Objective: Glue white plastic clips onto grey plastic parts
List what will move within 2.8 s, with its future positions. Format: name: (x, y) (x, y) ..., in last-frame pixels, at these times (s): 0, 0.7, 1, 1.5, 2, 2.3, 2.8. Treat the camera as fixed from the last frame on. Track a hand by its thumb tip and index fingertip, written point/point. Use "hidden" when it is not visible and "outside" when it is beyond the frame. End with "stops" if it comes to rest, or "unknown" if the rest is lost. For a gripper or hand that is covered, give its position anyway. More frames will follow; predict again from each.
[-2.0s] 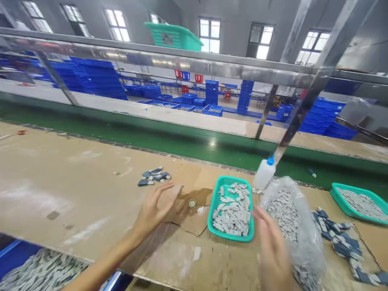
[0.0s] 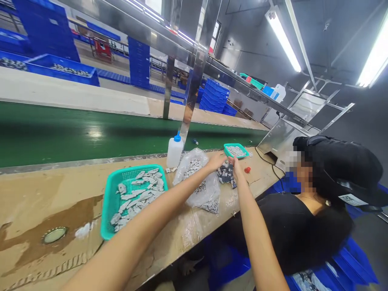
white plastic clip: hidden hidden hidden hidden (49, 227) (44, 235) (42, 238)
left hand: (226, 158)/(227, 155) outside outside outside outside outside outside
right hand: (233, 152)/(232, 153) (210, 161)/(205, 161) (139, 193)/(130, 188) (141, 195)/(136, 195) (48, 229)/(56, 224) (45, 240)/(49, 231) (46, 241)/(43, 231)

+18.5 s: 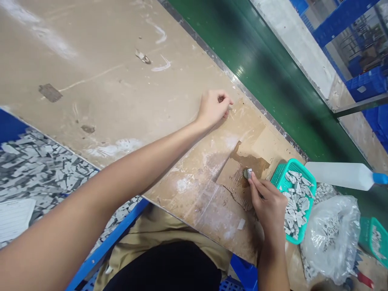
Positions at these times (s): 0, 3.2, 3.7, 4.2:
white plastic clip: (249, 173) hidden (249, 167) (259, 173)

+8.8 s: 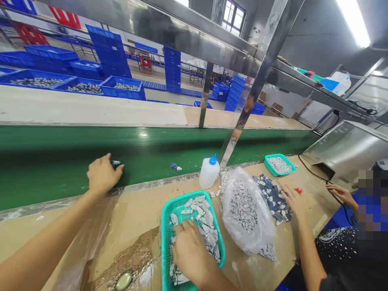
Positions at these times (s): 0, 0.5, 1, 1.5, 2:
blue-grey plastic part: (115, 163) (78, 169) stops
blue-grey plastic part: (175, 167) (163, 168) (135, 194) (52, 279) outside
white plastic clip: hidden hidden (181, 224) (169, 231) (136, 268)
left hand: (124, 163)/(114, 154) (172, 170)/(168, 166) (146, 187)/(146, 180) (107, 249)/(121, 227) (99, 257)/(112, 243)
right hand: (178, 243)/(174, 232) (183, 238)/(173, 237) (180, 224)/(177, 218) (165, 240)/(168, 232) (136, 274)/(139, 264)

